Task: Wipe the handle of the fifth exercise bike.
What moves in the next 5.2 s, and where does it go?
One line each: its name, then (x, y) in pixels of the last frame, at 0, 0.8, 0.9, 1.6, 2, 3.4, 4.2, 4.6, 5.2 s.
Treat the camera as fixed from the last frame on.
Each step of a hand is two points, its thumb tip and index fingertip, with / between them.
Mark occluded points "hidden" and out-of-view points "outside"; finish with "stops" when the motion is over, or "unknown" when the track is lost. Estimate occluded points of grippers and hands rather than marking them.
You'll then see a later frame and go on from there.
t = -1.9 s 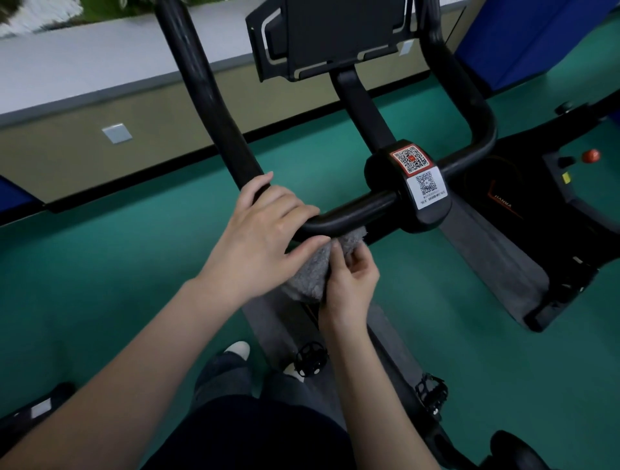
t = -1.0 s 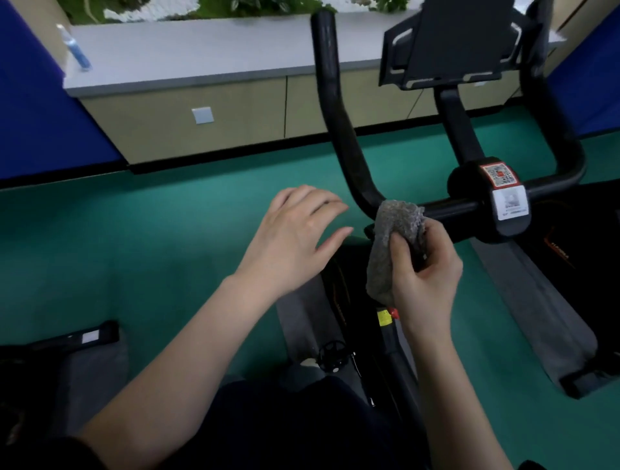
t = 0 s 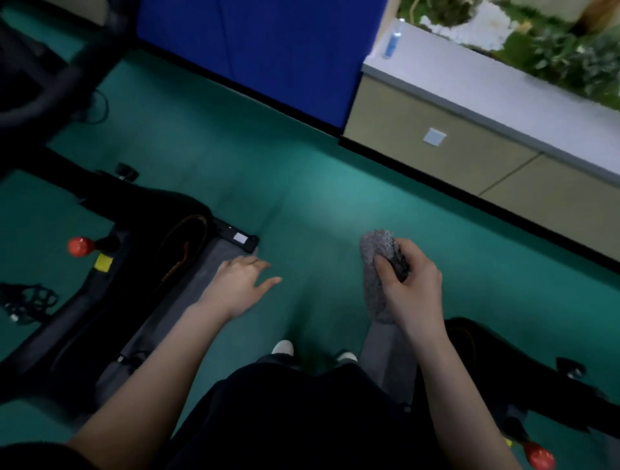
gray cleaning cloth: (376, 271) (287, 213) (281, 212) (103, 249) (36, 260) outside outside outside outside
left hand: (278, 278)/(269, 262) (206, 269)/(189, 259) (197, 270)/(179, 262) (33, 289)/(26, 275) outside outside outside outside outside
right hand: (377, 258)/(377, 255) (277, 203)/(269, 196) (270, 202)/(263, 194) (96, 238)/(80, 231) (34, 249)/(10, 238) outside outside outside outside

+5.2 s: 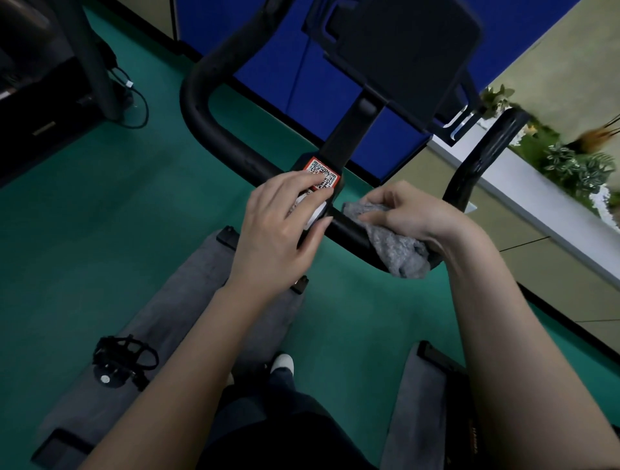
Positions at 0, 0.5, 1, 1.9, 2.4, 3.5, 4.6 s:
gray cleaning cloth: (391, 242) (389, 252) (345, 234) (314, 251) (323, 270) (350, 292) (428, 272)
left hand: (324, 211)/(323, 187) (324, 209)/(324, 187) (313, 205)/(326, 184) (310, 209)/(325, 187) (311, 208)/(325, 187) (366, 239)/(354, 212) (378, 251)/(371, 228)
right hand: (357, 218)/(353, 222) (397, 230)/(395, 220) (359, 224)/(360, 206) (311, 248)/(311, 242) (343, 253)/(346, 241) (370, 273)/(368, 264) (436, 264)/(447, 252)

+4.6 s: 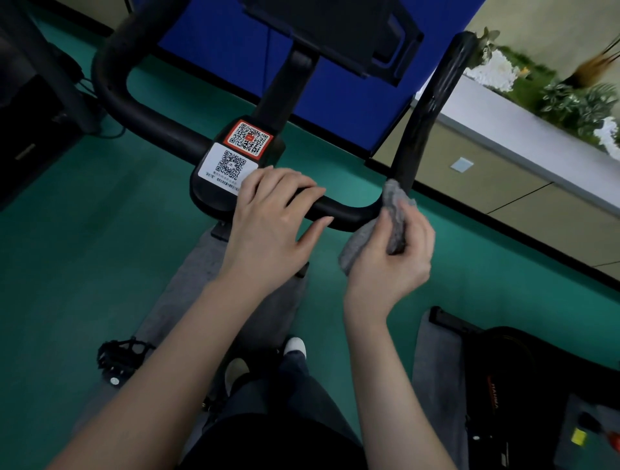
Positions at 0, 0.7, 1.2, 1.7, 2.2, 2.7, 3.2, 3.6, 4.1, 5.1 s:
gray cleaning cloth: (380, 223) (372, 208) (378, 210) (386, 209) (379, 183) (409, 199) (409, 212) (410, 207) (396, 158) (367, 179)
left hand: (325, 210)/(316, 187) (326, 211)/(315, 188) (324, 214)/(315, 189) (326, 212)/(317, 189) (349, 212)/(338, 192) (354, 211)/(345, 201) (372, 216)/(364, 203) (375, 217)/(364, 200) (376, 218)/(364, 201) (384, 216)/(360, 199)
right hand: (387, 213)/(396, 199) (372, 180)/(359, 170) (342, 190)/(338, 194) (361, 178)/(354, 179) (388, 187)/(379, 172) (420, 201)/(432, 189) (410, 214)/(413, 209) (411, 203)/(412, 199) (403, 154)/(394, 141) (372, 171)/(361, 170)

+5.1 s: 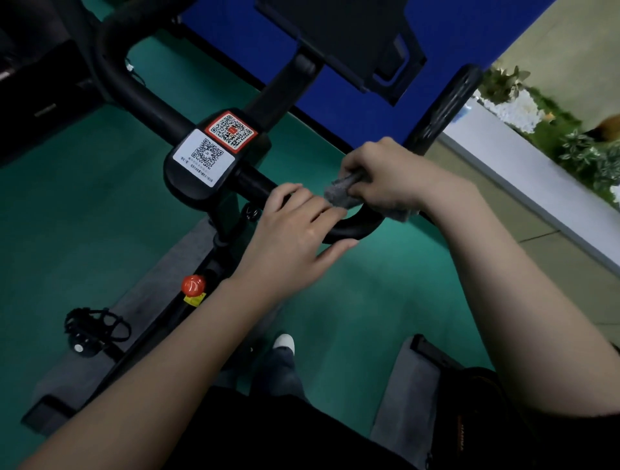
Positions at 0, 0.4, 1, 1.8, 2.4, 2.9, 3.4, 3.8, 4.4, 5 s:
gray cleaning cloth: (349, 192) (370, 158) (415, 160) (409, 199) (364, 218) (382, 212) (415, 183) (422, 169) (424, 125) (435, 123)
left hand: (353, 231)/(335, 211) (380, 222)/(354, 207) (385, 211)/(358, 203) (382, 208)/(360, 202) (384, 208)/(362, 201) (387, 207)/(362, 199) (394, 195)/(371, 186) (397, 193)/(375, 185) (417, 180)/(392, 161) (418, 162)/(397, 146)
right hand: (355, 184)/(345, 182) (381, 156)/(372, 155) (412, 169)/(417, 153) (404, 202)/(411, 193) (362, 215)/(363, 198) (382, 204)/(382, 196) (409, 189)/(426, 171) (420, 169)/(432, 157) (436, 136)/(426, 120) (438, 145)/(436, 119)

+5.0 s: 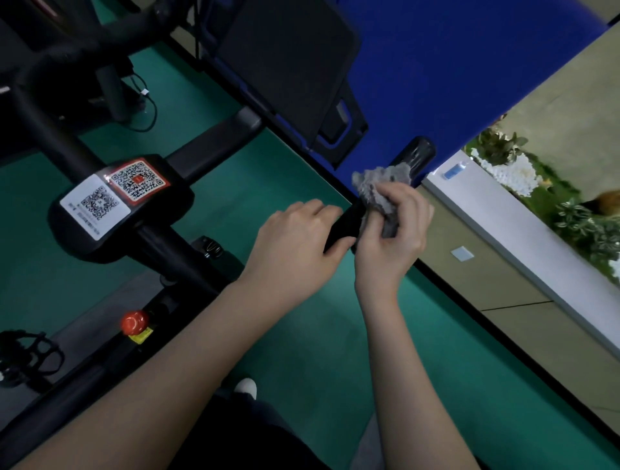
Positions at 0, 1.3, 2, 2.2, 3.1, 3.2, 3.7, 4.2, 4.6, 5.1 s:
gray cleaning cloth: (380, 192) (418, 191) (365, 234) (366, 244) (391, 213) (405, 196) (458, 172) (338, 193) (342, 186) (383, 151)
left hand: (354, 233)/(338, 212) (361, 225)/(354, 204) (361, 226)/(354, 202) (361, 227)/(352, 201) (362, 227)/(354, 204) (362, 227)/(356, 203) (362, 226)/(354, 204) (355, 231)/(336, 229) (352, 231)/(338, 226) (377, 211)/(362, 185)
right hand: (384, 215)/(380, 188) (425, 181)/(424, 173) (370, 213)/(371, 204) (365, 229)/(365, 217) (393, 196)/(396, 173) (407, 182)/(411, 158) (456, 174)/(470, 157) (350, 187)/(339, 179) (364, 178)/(354, 174) (400, 165)/(383, 150)

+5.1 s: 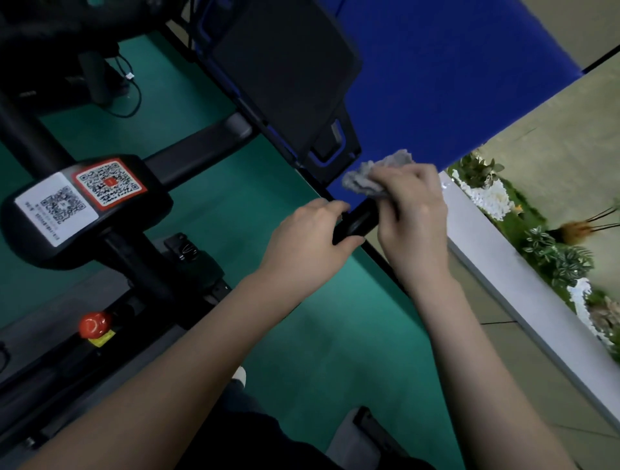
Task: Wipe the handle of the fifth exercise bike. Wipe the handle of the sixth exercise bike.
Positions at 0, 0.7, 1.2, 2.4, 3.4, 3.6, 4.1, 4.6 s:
gray cleaning cloth: (373, 174) (413, 158) (422, 197) (420, 320) (514, 447) (507, 413) (508, 311) (485, 242)
left hand: (363, 234)/(349, 206) (374, 223)/(369, 193) (371, 224)/(371, 195) (405, 288)/(412, 247) (440, 390)/(428, 359) (430, 358)/(418, 331) (437, 281)/(428, 261) (414, 240)/(397, 226)
right hand: (388, 191)/(373, 174) (416, 148)/(409, 144) (427, 191)/(429, 186) (429, 310)/(436, 305) (518, 436)/(524, 436) (513, 406)/(514, 404) (508, 306)/(513, 303) (483, 237)/(489, 232)

